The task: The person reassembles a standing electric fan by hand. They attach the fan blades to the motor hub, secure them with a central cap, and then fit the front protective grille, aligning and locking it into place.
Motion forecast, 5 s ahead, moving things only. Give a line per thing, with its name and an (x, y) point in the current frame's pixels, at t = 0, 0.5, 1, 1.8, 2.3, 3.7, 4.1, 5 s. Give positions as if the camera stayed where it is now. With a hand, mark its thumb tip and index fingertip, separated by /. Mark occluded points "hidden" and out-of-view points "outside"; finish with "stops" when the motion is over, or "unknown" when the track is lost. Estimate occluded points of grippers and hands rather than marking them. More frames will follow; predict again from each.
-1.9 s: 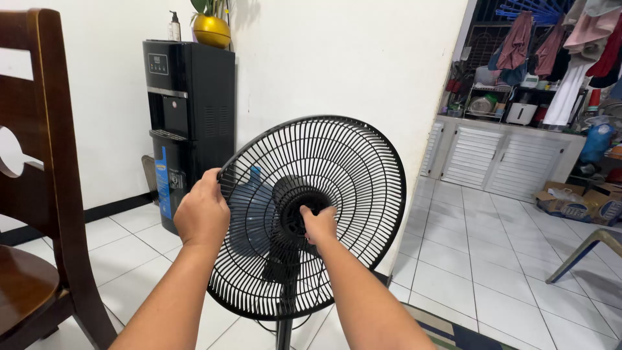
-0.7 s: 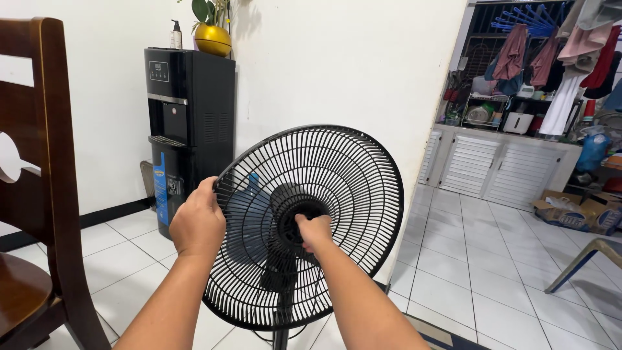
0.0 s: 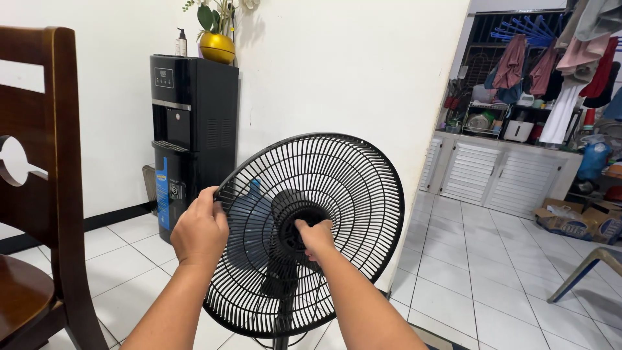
left hand: (218, 204)/(217, 192) (222, 199)/(217, 192) (247, 216)/(214, 193) (242, 212)/(216, 194) (233, 209)/(214, 196) (223, 209)/(213, 199) (220, 208)/(214, 199) (210, 208)/(207, 199)
right hand: (299, 222)/(326, 226) (297, 226)/(321, 230) (295, 225)/(319, 226) (298, 224)/(320, 228) (295, 226)/(321, 230) (294, 227)/(323, 218) (299, 220)/(320, 228) (313, 222)/(310, 240)

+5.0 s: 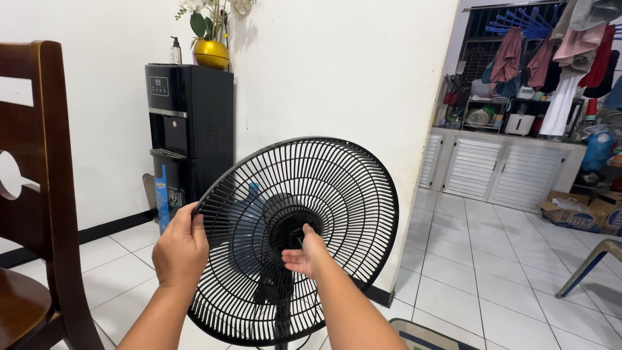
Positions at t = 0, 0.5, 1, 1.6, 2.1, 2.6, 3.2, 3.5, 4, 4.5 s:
right hand: (308, 226)/(306, 244) (310, 233)/(317, 227) (388, 219)/(403, 214) (391, 219)/(404, 212) (283, 249)/(303, 227) (286, 246)/(307, 233) (292, 226)/(312, 232) (295, 224)/(307, 235) (304, 227)/(303, 240) (396, 240)/(398, 242)

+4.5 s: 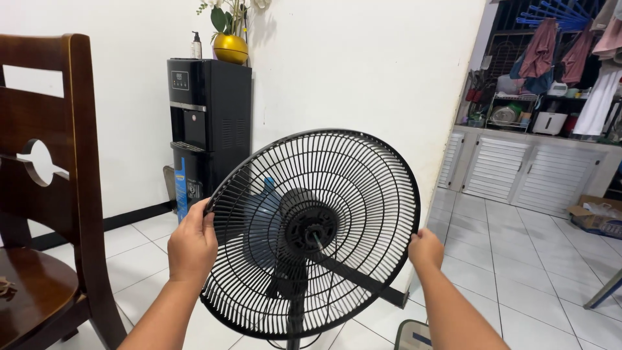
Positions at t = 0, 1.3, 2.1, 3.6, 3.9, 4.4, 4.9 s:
black rear fan grille: (310, 230) (306, 228) (309, 228) (307, 233) (306, 233) (307, 235) (314, 248)
left hand: (210, 211)/(210, 199) (209, 214)/(208, 200) (216, 216)/(213, 201) (209, 220)/(207, 203) (211, 218)/(209, 203) (210, 220)/(206, 204) (216, 185)/(213, 168)
right hand: (413, 237)/(415, 239) (302, 246)/(312, 217) (300, 229)/(324, 216) (341, 140)/(338, 135) (341, 141)/(337, 135) (338, 146)/(335, 133) (327, 127)/(327, 124)

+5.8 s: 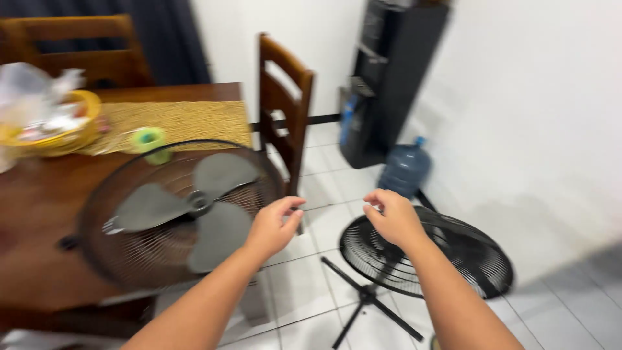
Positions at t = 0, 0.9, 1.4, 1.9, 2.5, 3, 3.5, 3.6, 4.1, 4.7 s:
black rear fan grille: (425, 253) (425, 253) (425, 253) (425, 253) (425, 253) (425, 253) (425, 253) (425, 253) (425, 253) (404, 255)
gray three-blade fan propeller: (198, 202) (198, 202) (201, 187) (200, 185) (224, 155) (300, 169) (422, 239) (439, 253) (473, 301) (440, 315)
left hand: (300, 214)/(302, 201) (119, 198)/(121, 187) (134, 169)/(136, 162) (134, 171)/(136, 163) (123, 147)/(121, 130) (190, 149)/(169, 115) (325, 199)/(328, 197) (346, 211)/(349, 208) (420, 246)/(422, 241) (393, 220)/(396, 210)
right hand: (366, 209)/(367, 201) (197, 192)/(200, 181) (185, 192)/(186, 168) (184, 192)/(183, 165) (196, 166)/(197, 128) (273, 186)/(292, 140) (410, 266)/(451, 230) (430, 280)/(476, 247) (456, 314)/(513, 304) (421, 304)/(469, 319)

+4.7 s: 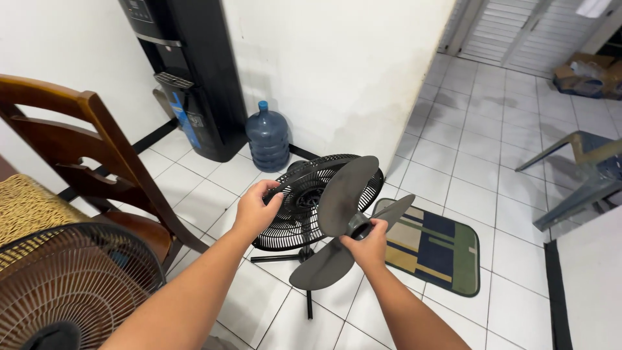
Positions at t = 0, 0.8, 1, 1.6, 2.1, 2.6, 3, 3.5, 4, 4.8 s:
gray three-blade fan propeller: (358, 227) (351, 214) (349, 212) (328, 219) (319, 217) (320, 213) (318, 212) (317, 204) stops
left hand: (280, 195)/(277, 185) (285, 193)/(281, 172) (282, 190)/(278, 170) (271, 197)/(266, 185) (253, 206)/(255, 195) stops
right hand: (341, 236)/(373, 221) (336, 218)/(362, 206) (334, 217)/(359, 208) (315, 225)/(336, 212) (307, 225)/(329, 215) (308, 222)/(330, 212) (307, 222)/(328, 210) (304, 215)/(325, 202) (302, 212)/(327, 199) (307, 214)/(320, 197)

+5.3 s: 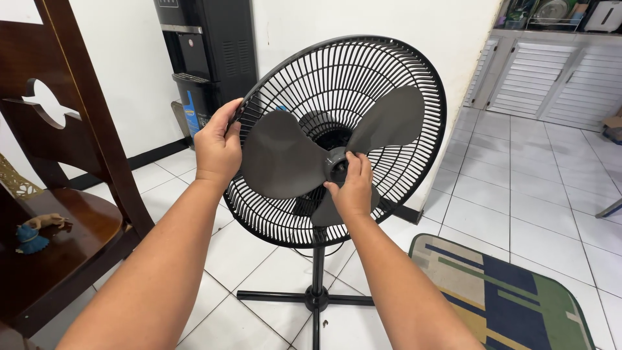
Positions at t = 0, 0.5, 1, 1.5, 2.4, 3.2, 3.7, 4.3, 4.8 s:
left hand: (238, 124)/(241, 101) (238, 128)/(229, 95) (284, 167)/(290, 144) (308, 185)/(314, 156) (314, 2)/outside unknown
right hand: (327, 186)/(350, 153) (326, 187)/(354, 153) (333, 188)/(366, 158) (342, 184)/(372, 152) (415, 16)/outside outside unknown

